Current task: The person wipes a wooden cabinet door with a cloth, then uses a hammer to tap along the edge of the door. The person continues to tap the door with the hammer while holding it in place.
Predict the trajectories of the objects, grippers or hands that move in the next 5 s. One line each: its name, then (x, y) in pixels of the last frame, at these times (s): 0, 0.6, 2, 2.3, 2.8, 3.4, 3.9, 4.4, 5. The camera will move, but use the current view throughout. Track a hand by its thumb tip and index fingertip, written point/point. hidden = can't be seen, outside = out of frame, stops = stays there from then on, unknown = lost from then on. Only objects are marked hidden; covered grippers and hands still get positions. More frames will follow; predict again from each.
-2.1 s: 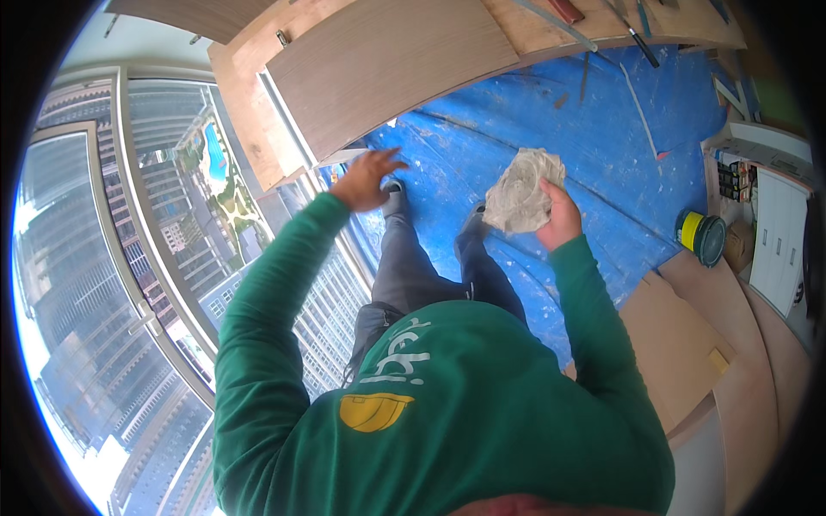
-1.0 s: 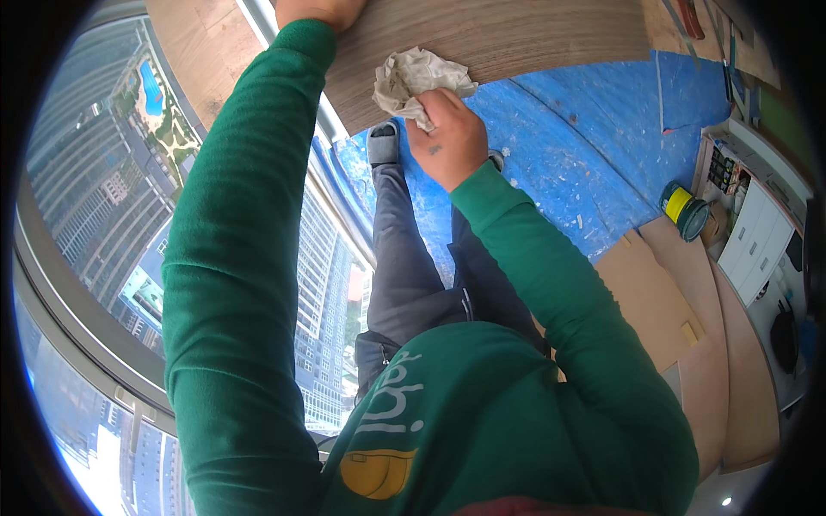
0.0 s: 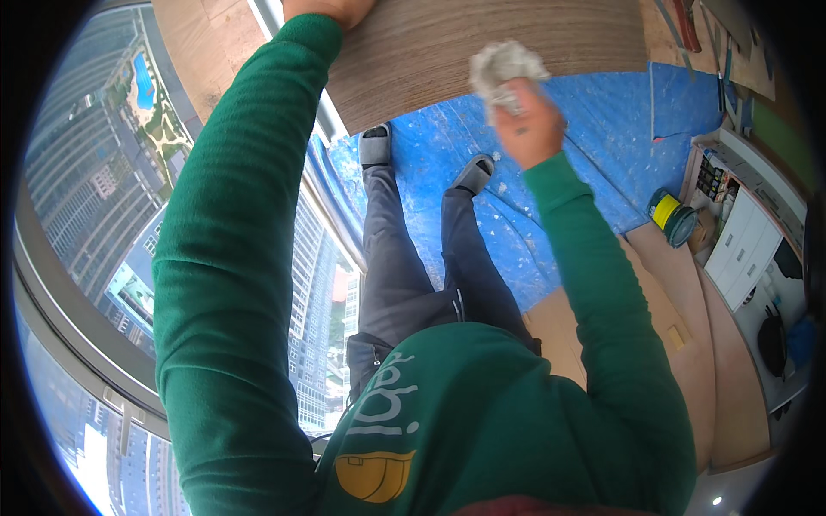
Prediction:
crumpled off-white cloth: (505, 72) (422, 86) (486, 77) (367, 108) (545, 83) (560, 76) (551, 79) (577, 71) (458, 79)
right hand: (495, 103)/(503, 86) (420, 122)/(425, 110) (481, 108)/(482, 95) (352, 161)/(352, 148) (528, 85)/(542, 74) (552, 70)/(565, 59) (531, 75)/(543, 70) (556, 70)/(565, 72) (431, 107)/(440, 98)

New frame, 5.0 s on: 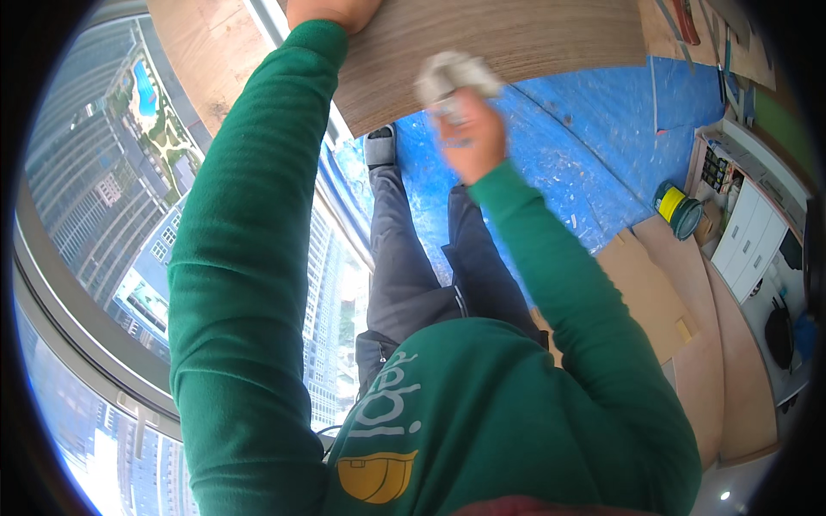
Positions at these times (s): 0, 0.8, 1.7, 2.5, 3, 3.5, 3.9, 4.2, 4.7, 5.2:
crumpled off-white cloth: (456, 81) (453, 90) (380, 109) (371, 113) (469, 87) (565, 67) (586, 64) (506, 74) (567, 71) (603, 67)
right hand: (431, 111)/(439, 101) (436, 116)/(442, 108) (375, 142)/(383, 134) (365, 143)/(377, 135) (447, 97)/(461, 77) (553, 62)/(562, 62) (568, 60)/(581, 52) (487, 76)/(505, 71) (568, 58)/(586, 54) (590, 59)/(602, 50)

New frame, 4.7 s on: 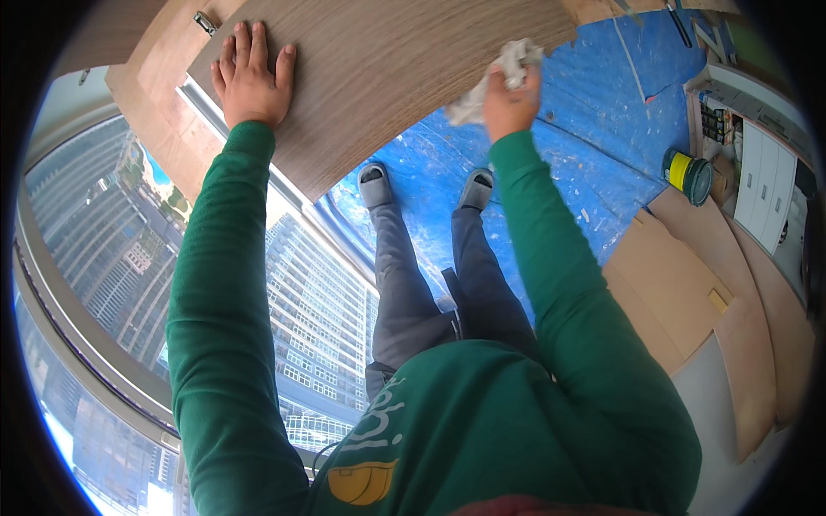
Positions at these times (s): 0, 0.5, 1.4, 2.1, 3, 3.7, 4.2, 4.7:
crumpled off-white cloth: (501, 76) (539, 58) (409, 123) (440, 104) (431, 112) (348, 162) (395, 127) (375, 210)
right hand: (497, 63)/(515, 51) (522, 55)/(534, 40) (403, 147)/(408, 134) (426, 118)/(436, 110) (416, 125)/(425, 106) (342, 193)/(350, 180) (378, 156)/(387, 145) (368, 222)/(372, 207)

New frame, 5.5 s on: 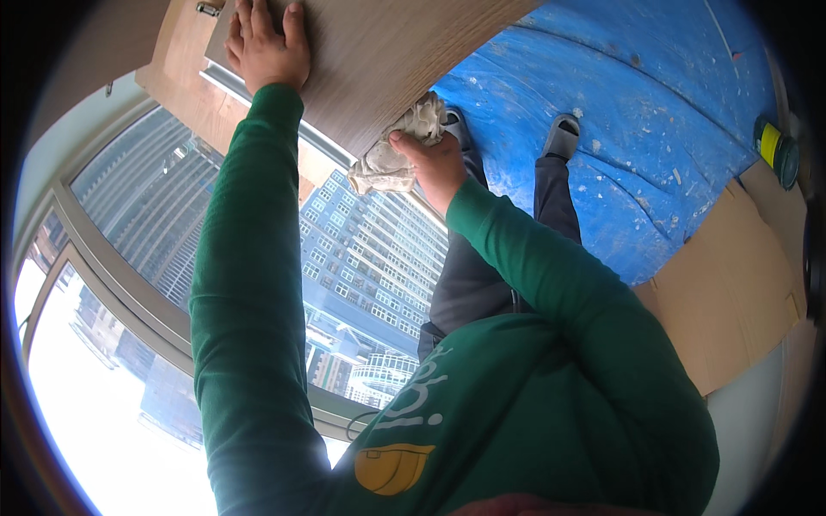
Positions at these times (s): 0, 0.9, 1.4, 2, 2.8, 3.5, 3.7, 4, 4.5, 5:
crumpled off-white cloth: (399, 148) (438, 119) (461, 40) outside outside (568, 36) outside (499, 76) outside (604, 14)
left hand: (297, 8)/outside (310, 0)/outside (302, 12)/outside (304, 11)/outside (319, 16)/outside unknown
right hand: (393, 136)/(391, 129) (448, 88)/(445, 76) (456, 85)/(461, 55) outside outside (567, 4)/(572, 10) outside (496, 45)/(515, 42) outside outside

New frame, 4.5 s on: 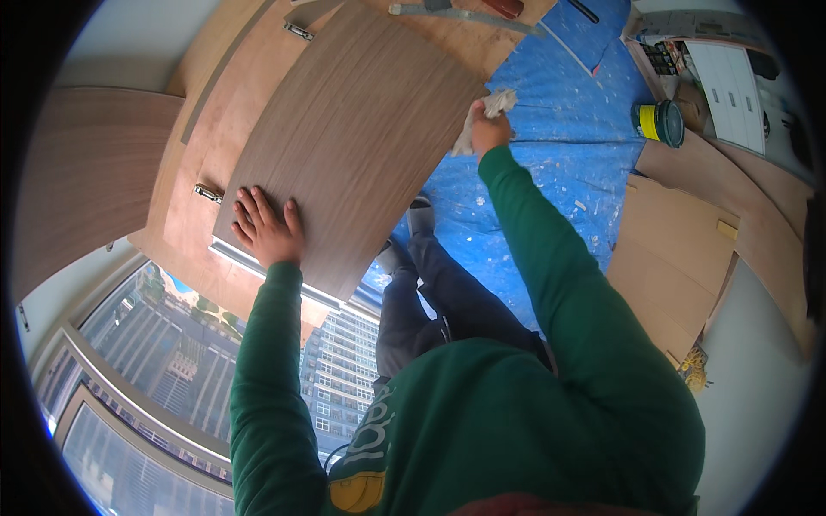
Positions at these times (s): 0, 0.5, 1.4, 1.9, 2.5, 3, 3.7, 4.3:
crumpled off-white cloth: (483, 116) (470, 138) (487, 118) (512, 92) (417, 193) (478, 118) (403, 223) (414, 196)
right hand: (471, 104)/(475, 105) (468, 113)/(472, 112) (481, 99)/(481, 102) (506, 75)/(507, 80) (409, 192)/(419, 182) (464, 109)/(472, 106) (395, 213)/(406, 203) (404, 191)/(412, 182)

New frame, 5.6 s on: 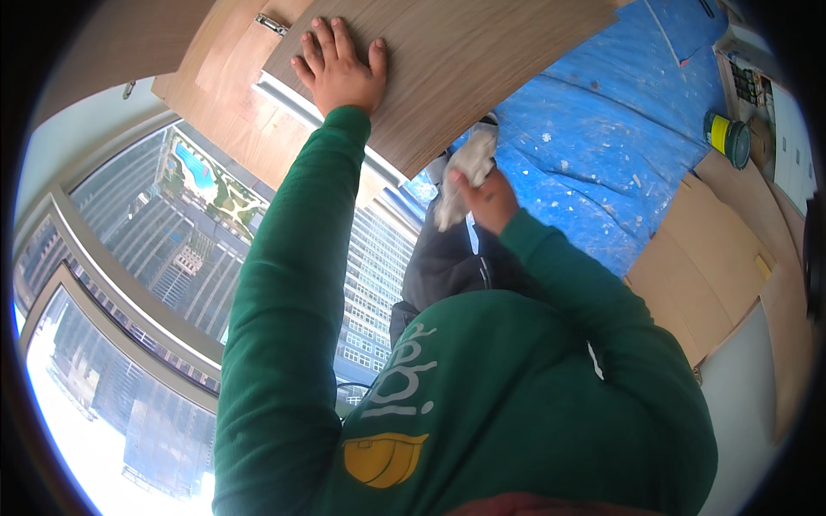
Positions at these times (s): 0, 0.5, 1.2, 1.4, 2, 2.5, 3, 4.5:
crumpled off-white cloth: (466, 170) (434, 169) (485, 109) (467, 106) (387, 144) (552, 40) (634, 76) outside
right hand: (445, 178)/(458, 166) (426, 180)/(432, 163) (479, 112)/(487, 107) (474, 108)/(474, 106) (421, 150)/(426, 140) (600, 42)/(594, 41) (650, 76)/(652, 70) unknown

